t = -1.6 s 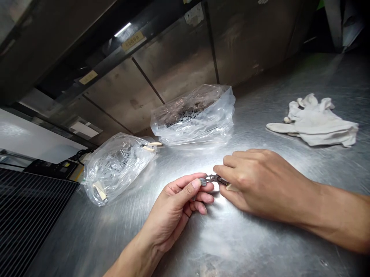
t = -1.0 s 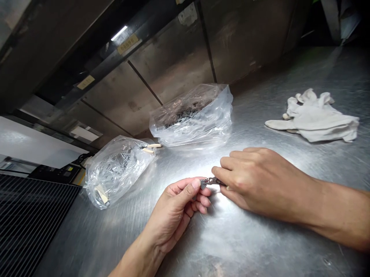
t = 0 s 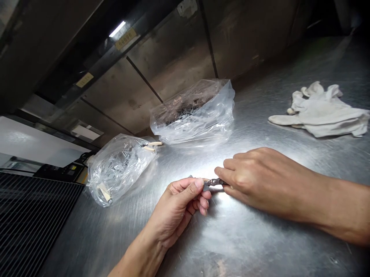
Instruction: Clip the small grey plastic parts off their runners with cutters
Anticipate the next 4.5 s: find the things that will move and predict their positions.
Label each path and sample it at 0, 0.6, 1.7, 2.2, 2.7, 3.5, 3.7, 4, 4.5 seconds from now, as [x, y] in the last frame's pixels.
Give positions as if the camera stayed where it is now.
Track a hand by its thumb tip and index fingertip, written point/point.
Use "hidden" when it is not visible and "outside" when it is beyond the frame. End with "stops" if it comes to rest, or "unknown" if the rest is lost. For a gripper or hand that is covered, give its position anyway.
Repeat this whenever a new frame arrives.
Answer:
small metal cutters: [219, 182] [220, 167] [221, 171] [219, 172] [217, 179] [218, 179] [218, 179] [219, 179] [220, 176]
small grey plastic part: [206, 186] [200, 180] hidden hidden hidden hidden hidden hidden hidden
small grey plastic part: hidden hidden [191, 175] [192, 172] [204, 180] [205, 181] stops
left hand: [208, 180]/[210, 193] [199, 177]/[205, 181] [191, 178]/[195, 171] [191, 171]/[194, 168] [205, 182]/[208, 175] [208, 182]/[210, 176] [208, 183]/[210, 178] stops
right hand: [230, 177]/[231, 184] [225, 167]/[228, 169] [225, 173]/[230, 173] [221, 173]/[229, 175] [220, 179]/[227, 181] [222, 179]/[228, 182] stops

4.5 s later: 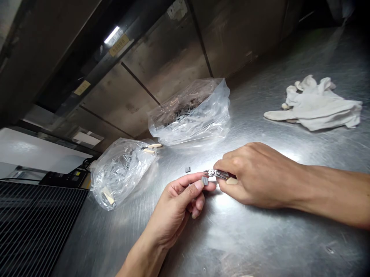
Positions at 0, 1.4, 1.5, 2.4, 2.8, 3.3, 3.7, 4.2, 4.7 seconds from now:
small metal cutters: [219, 174] [218, 178] [218, 178] [219, 171] [217, 181] [222, 178] [221, 190] [224, 184] [224, 188]
left hand: [205, 181]/[211, 177] [208, 181]/[211, 179] [208, 181]/[211, 179] [203, 179]/[207, 173] [207, 180]/[209, 173] [201, 178]/[210, 174] [205, 188]/[216, 201] [199, 179]/[220, 198] [204, 184]/[218, 203]
right hand: [222, 178]/[228, 181] [220, 180]/[228, 183] [220, 180]/[228, 183] [219, 175]/[220, 180] [213, 187]/[205, 191] [211, 184]/[205, 186] [209, 195]/[198, 194] [214, 189]/[200, 188] [212, 192]/[202, 193]

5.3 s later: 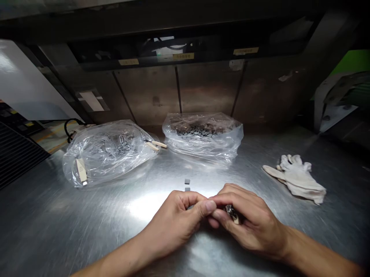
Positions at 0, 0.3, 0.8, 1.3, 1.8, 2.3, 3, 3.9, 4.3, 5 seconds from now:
small metal cutters: [232, 212] [235, 207] [231, 209] [234, 206] [229, 205] [220, 201] [216, 204] [214, 204] [218, 196] [222, 194]
small grey plastic part: [213, 203] [213, 202] [211, 205] [213, 206] [211, 204] [210, 199] [210, 201] [211, 202] [210, 201] [204, 196]
left hand: [220, 204]/[219, 225] [208, 196]/[220, 223] [214, 198]/[213, 227] [216, 202]/[217, 227] [213, 199]/[218, 224] [213, 199]/[219, 203] [213, 200]/[217, 218] [215, 202]/[216, 220] [214, 200]/[217, 209] [205, 193]/[208, 194]
right hand: [216, 213]/[209, 209] [220, 209]/[210, 200] [216, 209]/[210, 207] [220, 207]/[216, 208] [220, 208]/[212, 204] [223, 202]/[218, 201] [221, 203]/[222, 208] [222, 203]/[224, 210] [222, 199]/[224, 205] [224, 194]/[223, 201]

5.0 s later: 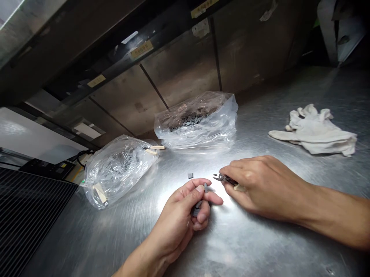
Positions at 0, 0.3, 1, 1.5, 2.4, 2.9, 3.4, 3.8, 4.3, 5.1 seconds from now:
small metal cutters: [227, 179] [226, 181] [225, 185] [222, 190] [218, 189] [218, 189] [218, 190] [217, 191] [217, 194] [216, 194]
left hand: [205, 185]/[210, 184] [205, 184]/[208, 187] [202, 184]/[209, 182] [205, 184]/[211, 184] [209, 184]/[218, 188] [208, 185]/[217, 190] [210, 187]/[218, 193] [208, 184]/[214, 189] stops
right hand: [228, 179]/[230, 185] [228, 182]/[231, 187] [226, 186]/[228, 190] [227, 191]/[229, 194] [229, 190]/[230, 194] [231, 188]/[232, 196] [233, 188]/[234, 198] [230, 189]/[231, 196] [223, 195]/[225, 198] [224, 194]/[226, 201]

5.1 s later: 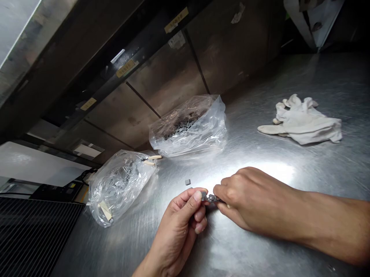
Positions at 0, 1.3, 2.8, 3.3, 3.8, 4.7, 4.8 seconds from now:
small metal cutters: [213, 199] [216, 184] [215, 174] [215, 171] [223, 160] [215, 183] [216, 185]
left hand: [202, 191]/[209, 195] [200, 190]/[206, 192] [161, 100]/[162, 104] [185, 191]/[189, 184] [189, 182]/[190, 181] [193, 188]/[195, 178] [194, 188]/[194, 177]
right hand: [222, 198]/[225, 204] [216, 186]/[225, 193] [215, 178]/[223, 184] [216, 183]/[220, 178] [222, 174]/[212, 160] [218, 190]/[204, 172] [218, 192]/[204, 176]

